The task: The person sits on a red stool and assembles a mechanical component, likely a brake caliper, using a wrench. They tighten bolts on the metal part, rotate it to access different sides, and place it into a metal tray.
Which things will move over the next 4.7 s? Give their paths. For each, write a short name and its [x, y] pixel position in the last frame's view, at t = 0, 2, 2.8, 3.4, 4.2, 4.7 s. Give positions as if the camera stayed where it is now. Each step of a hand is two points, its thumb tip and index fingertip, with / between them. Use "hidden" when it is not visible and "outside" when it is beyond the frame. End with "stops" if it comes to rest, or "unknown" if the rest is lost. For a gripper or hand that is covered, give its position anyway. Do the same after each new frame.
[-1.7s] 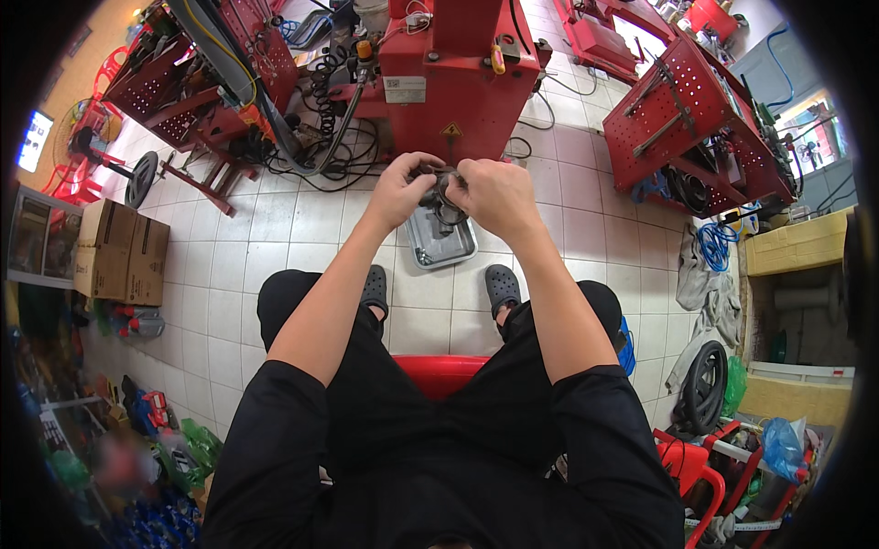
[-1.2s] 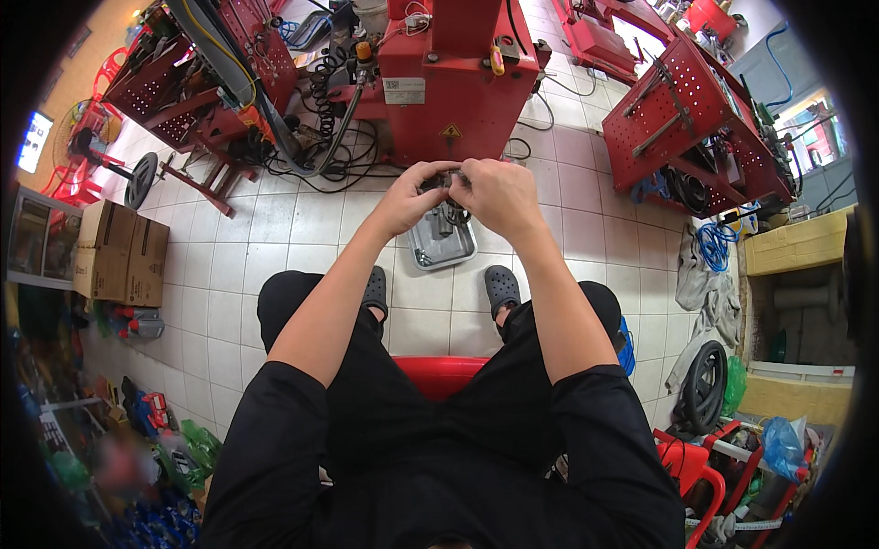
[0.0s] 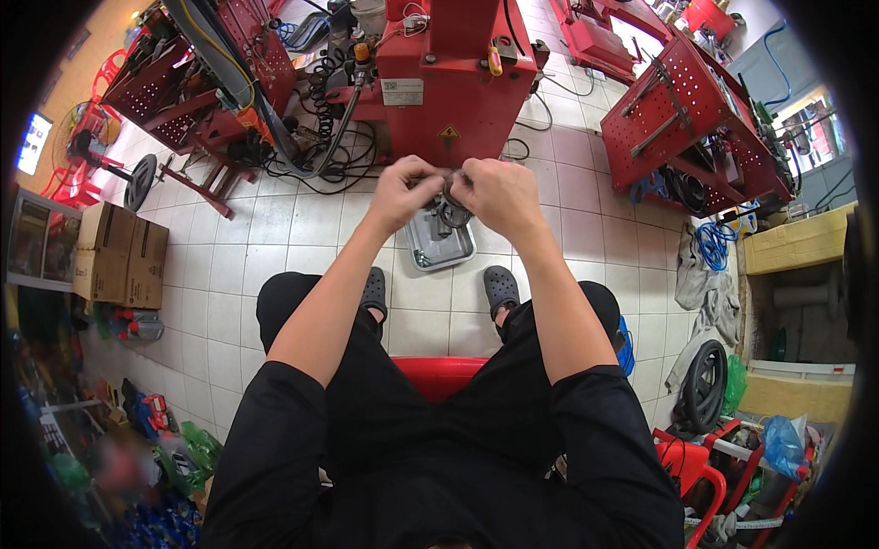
cylindrical metal puller with threaded rod: [452, 199] [453, 196] [453, 194] [453, 196] [449, 207] [392, 152]
left hand: [436, 181]/[441, 180] [427, 192]/[447, 166] [400, 170]/[392, 193] [429, 192]/[450, 161] [460, 207]/[455, 175] [364, 135]/[371, 136]
right hand: [459, 178]/[474, 184] [459, 176]/[475, 182] [457, 176]/[473, 184] [457, 178]/[473, 184] [464, 161]/[471, 169] [457, 158]/[450, 200]

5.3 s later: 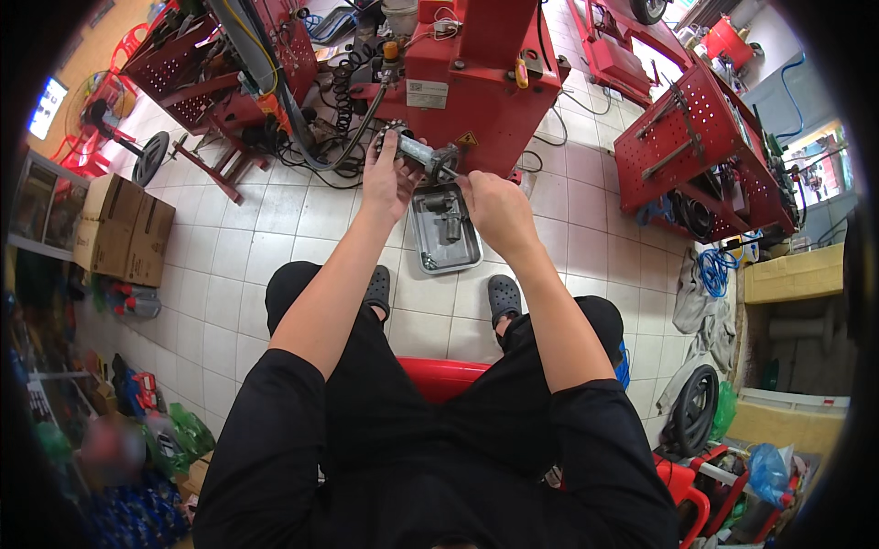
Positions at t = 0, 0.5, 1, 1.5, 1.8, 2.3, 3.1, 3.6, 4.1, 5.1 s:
cylindrical metal puller with threaded rod: [418, 152] [464, 174] [509, 180] [509, 182] [501, 182] [482, 189] [466, 220] [456, 194] [445, 193] [451, 175]
left hand: [390, 132]/[394, 136] [416, 156]/[455, 163] [479, 212]/[473, 191] [478, 217]/[480, 206] [467, 204]/[472, 173] [474, 226]/[482, 180] [477, 225]/[473, 191] [462, 187]/[471, 191] [426, 170]/[454, 186] [431, 161]/[460, 174]
right hand: [461, 183]/[474, 191] [445, 190]/[487, 141] [505, 164]/[525, 146] [495, 179]/[514, 147] [476, 193]/[503, 153] [460, 205]/[481, 166] [444, 229]/[466, 181] [481, 175]/[490, 160] [458, 240]/[459, 238] [436, 276]/[440, 272]

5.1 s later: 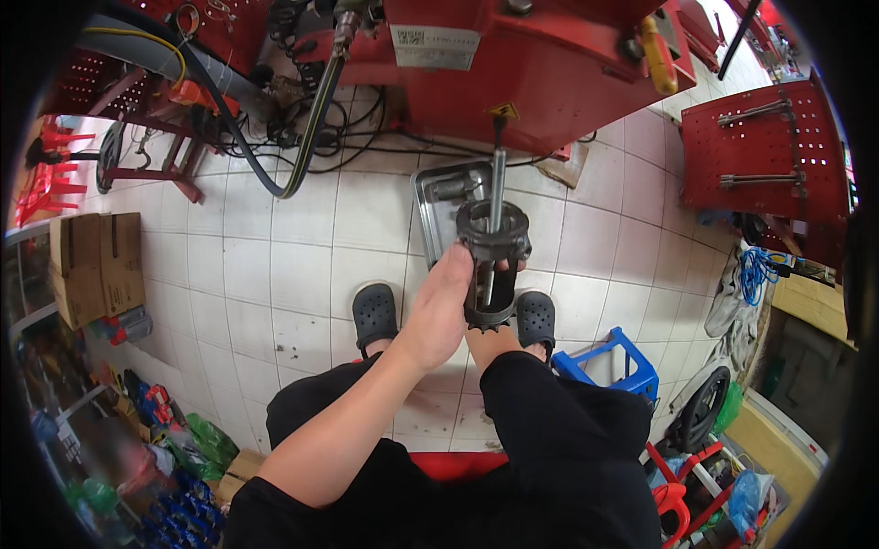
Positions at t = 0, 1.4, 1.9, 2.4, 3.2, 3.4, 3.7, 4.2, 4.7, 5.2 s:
cylindrical metal puller with threaded rod: [492, 265] [475, 503] [471, 500] [481, 495] [497, 503] [495, 480] [490, 457] [492, 453] [496, 416] [516, 395]
long silver bolt: hidden outside [598, 515] [606, 524] [605, 519] [607, 517] [605, 512] [593, 468] [603, 462] [611, 432]
left hand: [451, 239]/[506, 252] [495, 522]/[499, 479] [500, 537]/[504, 443] [503, 536]/[500, 459] [528, 509]/[511, 494] [524, 507]/[515, 456] [503, 521]/[511, 413] [487, 513]/[503, 411] [466, 460]/[521, 368] [496, 402]/[522, 369]
right hand: [453, 286]/[458, 277] outside [625, 510]/[646, 509] [635, 521]/[656, 513] [668, 518]/[617, 503] [668, 518]/[614, 496] [619, 525]/[629, 483] [619, 493]/[580, 461] [614, 477]/[645, 457] [615, 446]/[637, 429]

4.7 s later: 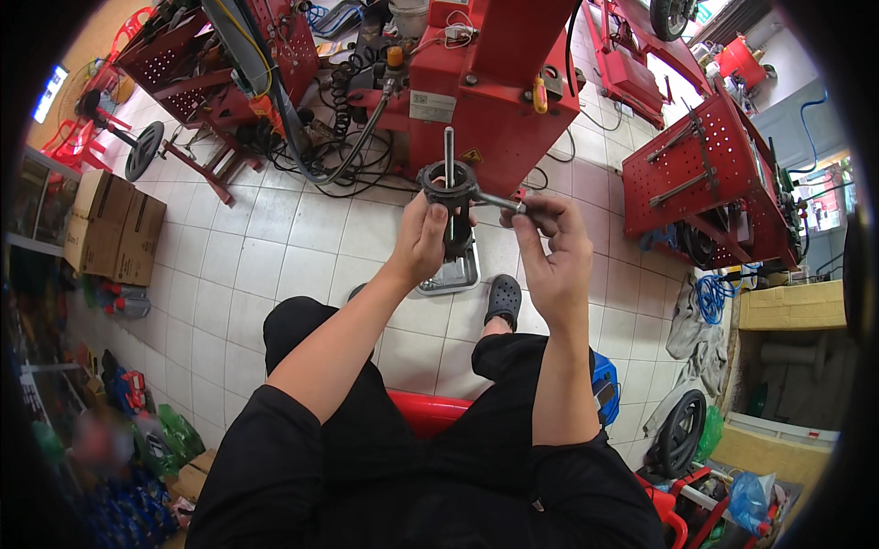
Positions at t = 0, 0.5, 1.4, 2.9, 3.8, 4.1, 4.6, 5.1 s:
cylindrical metal puller with threaded rod: [452, 206] [463, 216] [467, 229] [436, 199] [450, 211] [450, 216] [448, 220] [452, 224]
long silver bolt: [501, 203] [509, 210] [509, 208] [458, 164] [506, 219] [507, 224] [506, 227] [508, 232]
left hand: [438, 204]/[464, 200] [451, 195]/[467, 216] [454, 186]/[482, 218] [406, 159]/[436, 192] [461, 239]/[462, 211] [460, 244]/[459, 214] [461, 250]/[458, 218] [466, 262]/[456, 216]
right hand: [515, 221]/[525, 205] [514, 217]/[528, 218] [513, 217]/[530, 208] [447, 255]/[442, 255] [518, 232]/[519, 211] [520, 237]/[519, 215] [520, 238]/[521, 218] [527, 229]/[519, 225]

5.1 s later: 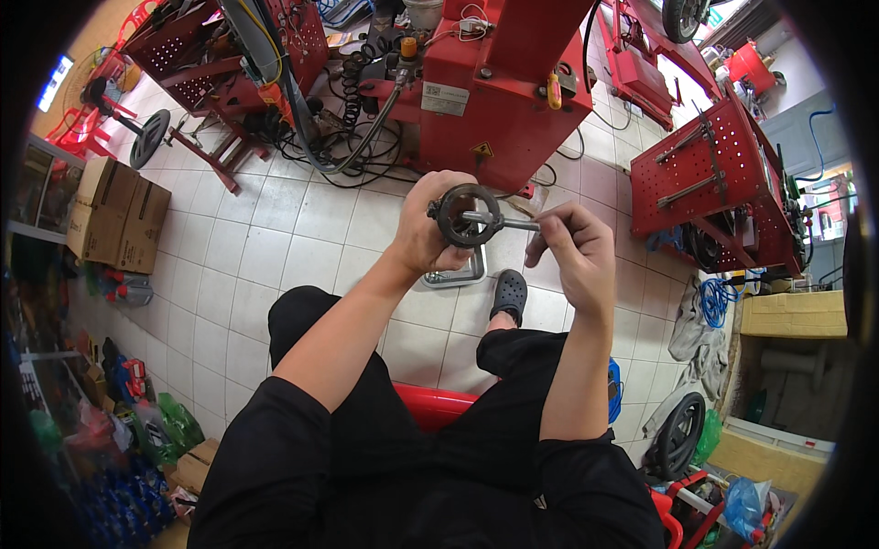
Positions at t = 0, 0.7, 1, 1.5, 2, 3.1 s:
long silver bolt: [523, 225] [526, 225] [523, 215] [520, 192] [521, 192] [522, 202]
left hand: [481, 254]/[470, 207] [486, 248]/[476, 210] [485, 237]/[479, 201] [462, 188]/[486, 200] [470, 200]/[482, 207] [472, 196]/[484, 217]
right hand: [543, 222]/[534, 218] [539, 217]/[533, 220] [534, 225]/[528, 222] [531, 212]/[535, 203] [532, 202]/[532, 192] [535, 198]/[531, 206]

